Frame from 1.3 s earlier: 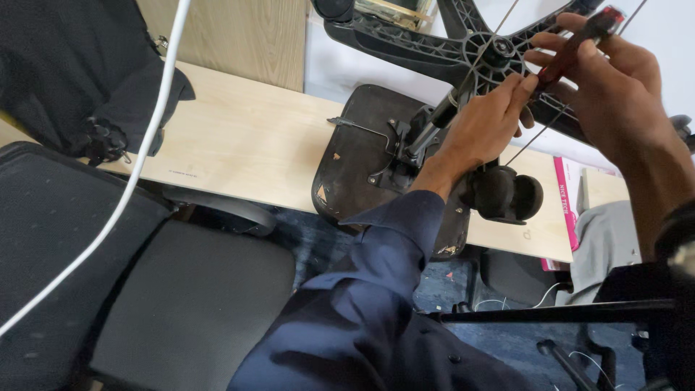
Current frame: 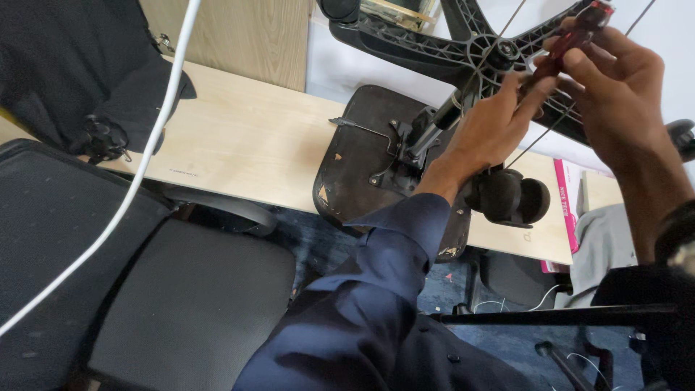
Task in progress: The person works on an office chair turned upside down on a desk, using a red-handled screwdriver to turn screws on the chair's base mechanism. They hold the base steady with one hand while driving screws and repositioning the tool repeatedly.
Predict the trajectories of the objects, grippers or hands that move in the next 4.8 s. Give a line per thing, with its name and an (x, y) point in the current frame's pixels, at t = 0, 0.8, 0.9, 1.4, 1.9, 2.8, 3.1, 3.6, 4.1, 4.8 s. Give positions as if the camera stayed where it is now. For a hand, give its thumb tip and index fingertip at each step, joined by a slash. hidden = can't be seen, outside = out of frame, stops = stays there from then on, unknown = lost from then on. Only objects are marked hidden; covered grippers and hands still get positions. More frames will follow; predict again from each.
red-handled screwdriver: (558, 52) (557, 53) (561, 60) (561, 61) (560, 59) (564, 66) (557, 66) (561, 58) (565, 67) (568, 55)
left hand: (545, 86)/(526, 79) (542, 91)/(527, 93) (565, 93)/(528, 76) (575, 83)/(539, 73) (555, 84)/(532, 84) (557, 89)/(533, 86) (551, 103)/(519, 81) (548, 88)/(529, 83) (560, 90)/(533, 84) (545, 84)/(540, 90)
right hand: (570, 58)/(565, 35) (579, 55)/(562, 33) (564, 50)/(558, 38) (568, 43)/(567, 33) (564, 49)/(559, 33) (566, 61)/(561, 48) (563, 63)/(561, 41) (560, 61)/(557, 43) (567, 55)/(568, 33) (594, 40)/outside

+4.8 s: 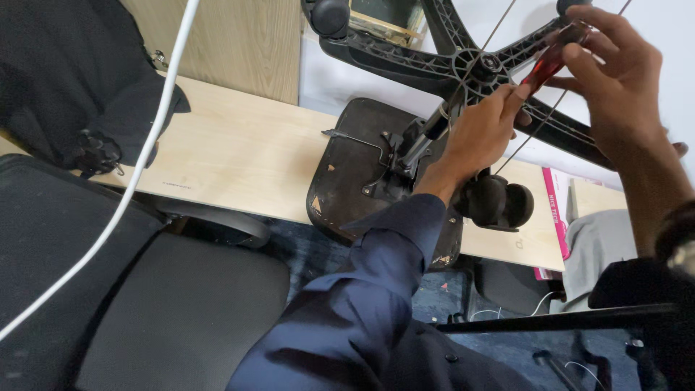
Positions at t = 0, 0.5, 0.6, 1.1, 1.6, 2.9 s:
left hand: (528, 91)/(523, 97) (543, 103)/(524, 96) (549, 107)/(520, 89) (543, 100)/(514, 85) (535, 101)/(516, 92) (545, 96)/(517, 86)
right hand: (570, 50)/(574, 13) (581, 39)/(566, 29) (569, 36)/(560, 30) (558, 43)/(561, 17) (557, 46)/(564, 11) (549, 49)/(558, 20)

